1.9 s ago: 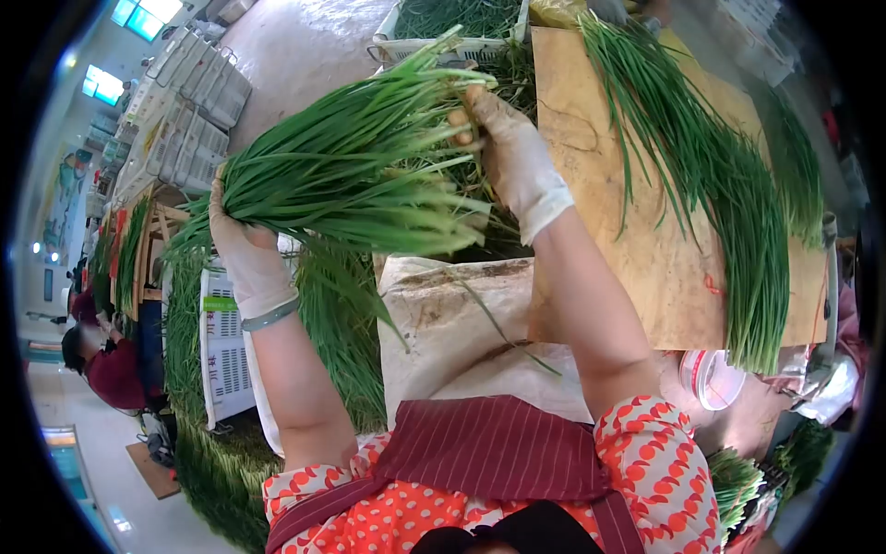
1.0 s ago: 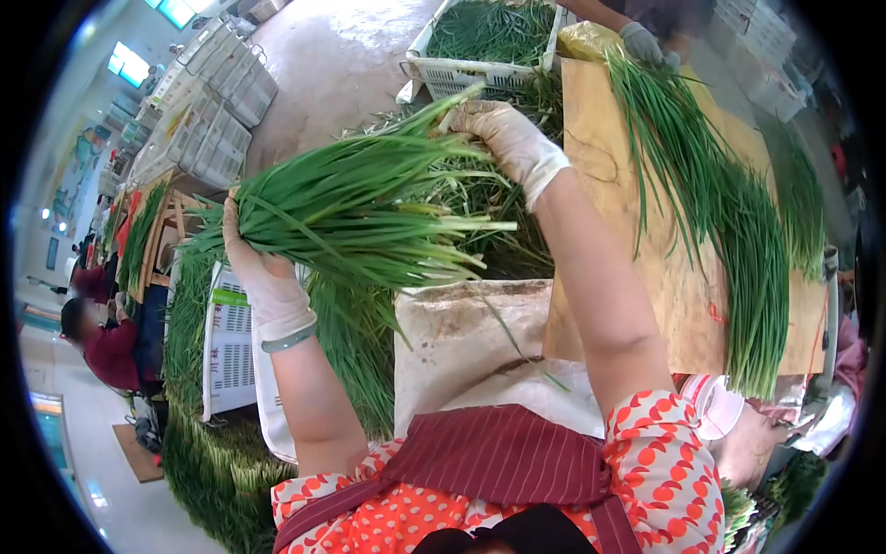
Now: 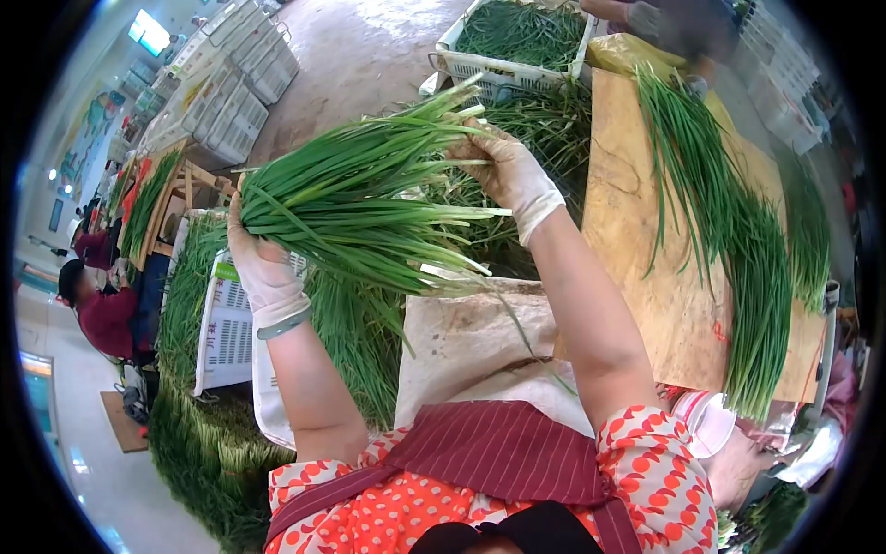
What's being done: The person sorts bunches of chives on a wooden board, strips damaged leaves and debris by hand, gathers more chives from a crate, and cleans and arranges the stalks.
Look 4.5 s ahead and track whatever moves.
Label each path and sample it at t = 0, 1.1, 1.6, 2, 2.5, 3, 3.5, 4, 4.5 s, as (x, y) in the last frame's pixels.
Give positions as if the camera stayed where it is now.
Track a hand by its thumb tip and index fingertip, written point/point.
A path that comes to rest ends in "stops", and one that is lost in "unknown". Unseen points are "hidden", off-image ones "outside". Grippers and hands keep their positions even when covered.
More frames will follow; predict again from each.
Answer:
bunch of green chives: (349, 194) (324, 188) (317, 176) (317, 174) (321, 176) (334, 176) (323, 187) (322, 192) (329, 195)
left hand: (235, 197)/(246, 182) (221, 188)/(228, 167) (210, 192)/(212, 169) (210, 191)/(214, 166) (194, 189)/(198, 158) (222, 180)/(217, 154) (202, 186)/(202, 159) (203, 187)/(212, 163) (216, 193)/(219, 169)
right hand: (471, 131)/(457, 124) (415, 148)/(397, 128) (448, 229)/(441, 200) (464, 176)/(459, 178) (388, 193)/(381, 181) (479, 179)/(469, 179) (455, 119)/(462, 100) (436, 119)/(429, 107) (458, 169)/(459, 139)

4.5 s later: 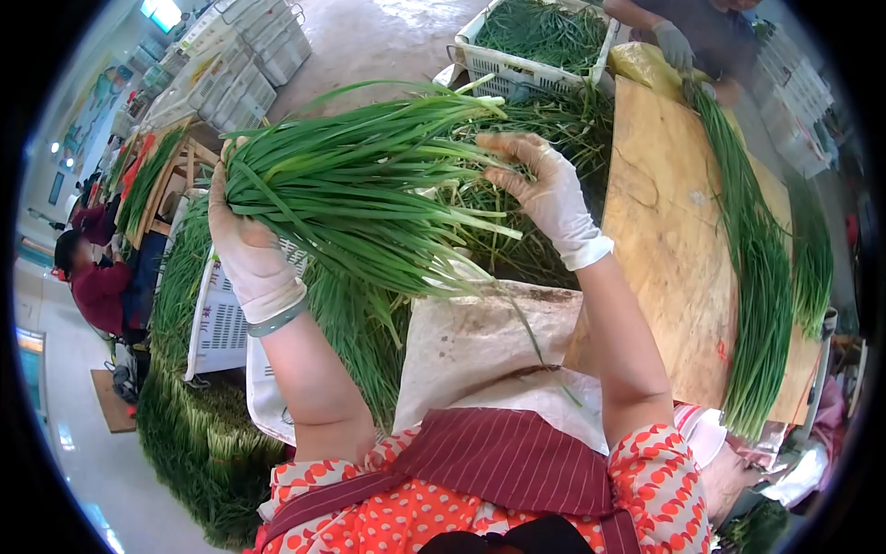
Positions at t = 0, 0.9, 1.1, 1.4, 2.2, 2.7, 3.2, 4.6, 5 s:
bunch of green chives: (346, 184) (336, 202) (326, 203) (335, 205) (324, 203) (324, 208) (312, 218) (291, 237) (299, 243)
left hand: (223, 174)/(227, 148) (212, 196)/(216, 171) (208, 202)/(212, 177) (213, 198)/(220, 170) (196, 198)/(212, 174) (190, 207)/(216, 186) (187, 227)/(194, 205) (181, 245)/(185, 232) (184, 245)/(176, 242)
right hand: (490, 169)/(492, 137) (572, 119)/(537, 125) (645, 132)/(634, 120) (423, 153)/(421, 121) (480, 107)/(456, 104) (443, 149)/(429, 155) (496, 148)/(478, 166) (376, 257)/(366, 242) (435, 229)/(425, 217)

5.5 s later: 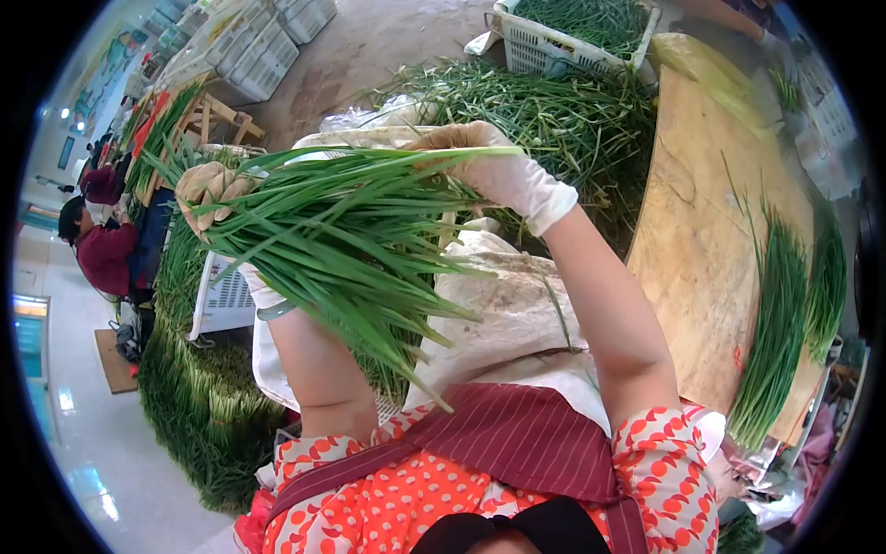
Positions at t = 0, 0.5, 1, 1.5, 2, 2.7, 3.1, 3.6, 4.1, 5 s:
bunch of green chives: (332, 222) (321, 231) (320, 249) (324, 246) (315, 253) (306, 236) (315, 204) (330, 195) (361, 163) (352, 158)
left hand: (183, 195)/(187, 204) (189, 213)/(188, 221) (176, 238)/(175, 240) (176, 244)/(175, 245) (169, 256)/(165, 258) (156, 215)/(157, 227) (174, 180)/(180, 188) (198, 164)/(200, 172) (225, 133)/(244, 117) (220, 126)/(233, 116)
right hand: (417, 163)/(400, 144) (564, 121)/(557, 117) (527, 160)/(523, 132) (480, 139)/(464, 141) (588, 148)/(596, 126) (447, 212)/(441, 190) (466, 244)/(449, 214) (477, 183)/(470, 185) (508, 279)/(496, 255) (564, 198)/(549, 202)

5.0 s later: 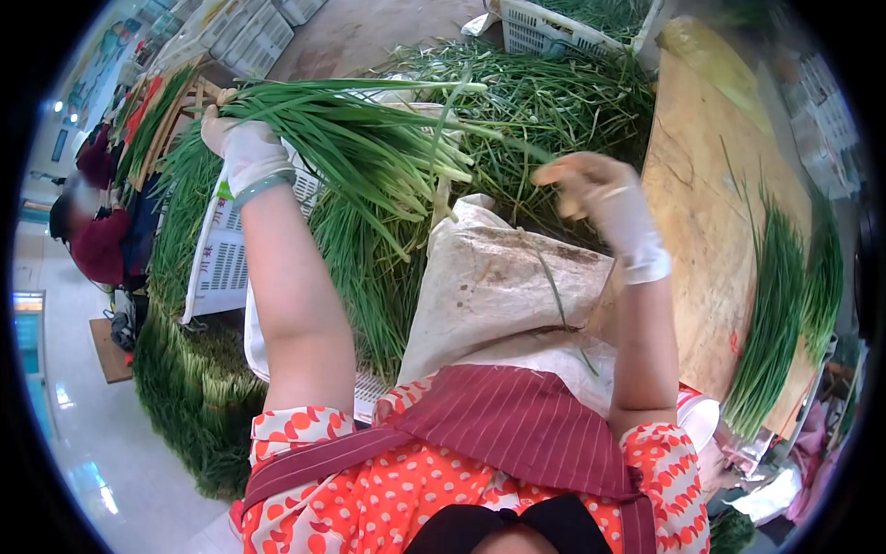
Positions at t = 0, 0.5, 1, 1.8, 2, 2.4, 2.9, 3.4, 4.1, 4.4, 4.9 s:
bunch of green chives: (346, 132) (343, 122) (354, 122) (387, 88) (373, 89) (366, 96) (369, 91) (348, 94) (425, 59) (731, 103) (633, 220)
left hand: (212, 102)/(225, 91) (218, 97)/(228, 94) (248, 111)/(251, 106) (292, 94)/(289, 95) (275, 104)/(269, 107) (268, 108)/(265, 111) (279, 93)/(271, 97) (205, 70)/(228, 46) outside outside (595, 115)/(605, 121)
right hand: (563, 170)/(548, 174) (435, 161)/(423, 176) (571, 187)/(571, 178) (423, 149)/(410, 153) (450, 217)/(441, 222) (570, 144)/(575, 115) (457, 149)/(451, 156) (549, 189)/(543, 204) (681, 172)/(680, 149) (829, 304)/(831, 282) (765, 227)/(761, 216)

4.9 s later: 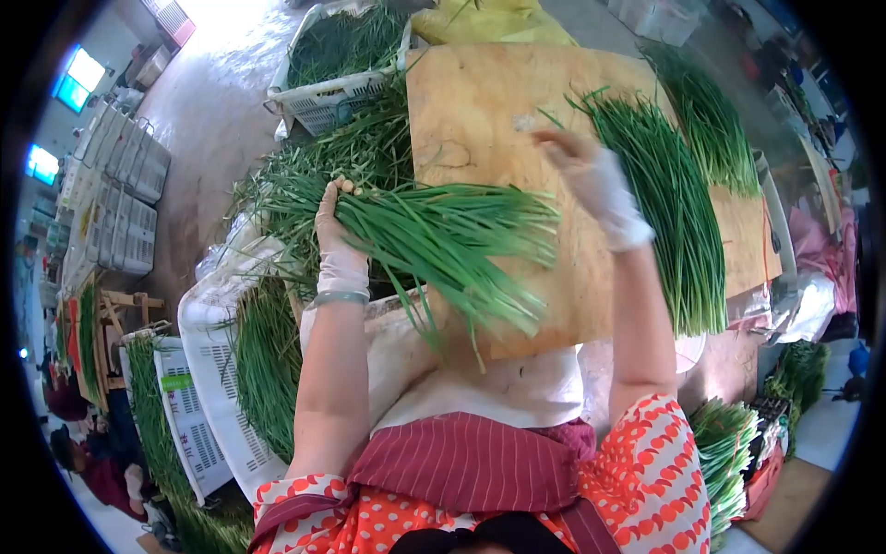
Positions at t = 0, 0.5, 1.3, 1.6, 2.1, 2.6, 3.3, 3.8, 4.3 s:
bunch of green chives: (436, 235) (480, 198) (493, 213) (501, 201) stops
left hand: (331, 185)/(340, 183) (439, 78)/(454, 84) (473, 232)/(463, 204) (463, 231)/(458, 206) (525, 238)/(476, 182) (524, 233)/(461, 177) (465, 237)/(429, 190) (517, 240)/(481, 185) (496, 240)/(464, 199)
right hand: (544, 144)/(541, 135) (533, 258)/(549, 214) (556, 266)/(564, 231) (534, 297)/(528, 291) (607, 309)/(600, 293) (543, 186)/(546, 179) (514, 165)/(515, 153) (689, 163)/(676, 148) (403, 32)/(410, 17)

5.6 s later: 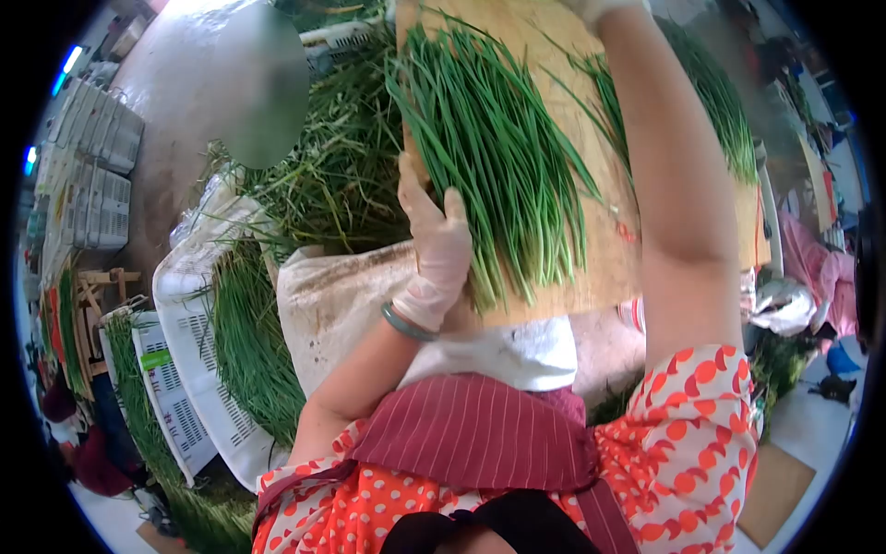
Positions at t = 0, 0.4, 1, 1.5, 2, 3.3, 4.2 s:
bunch of green chives: (491, 152) (470, 168) (489, 175) (498, 172) (496, 177) stops
left hand: (452, 194)/(399, 159) (472, 206)/(410, 154) (427, 213)/(414, 162) (493, 209)/(414, 149) (446, 210)/(402, 152) (463, 214)/(433, 160) (480, 209)/(453, 177)
right hand: outside (493, 205)/(518, 144) (487, 274)/(491, 249) (515, 249)/(512, 244) (526, 271)/(539, 259) (571, 240)/(575, 220) (523, 259)/(533, 251)

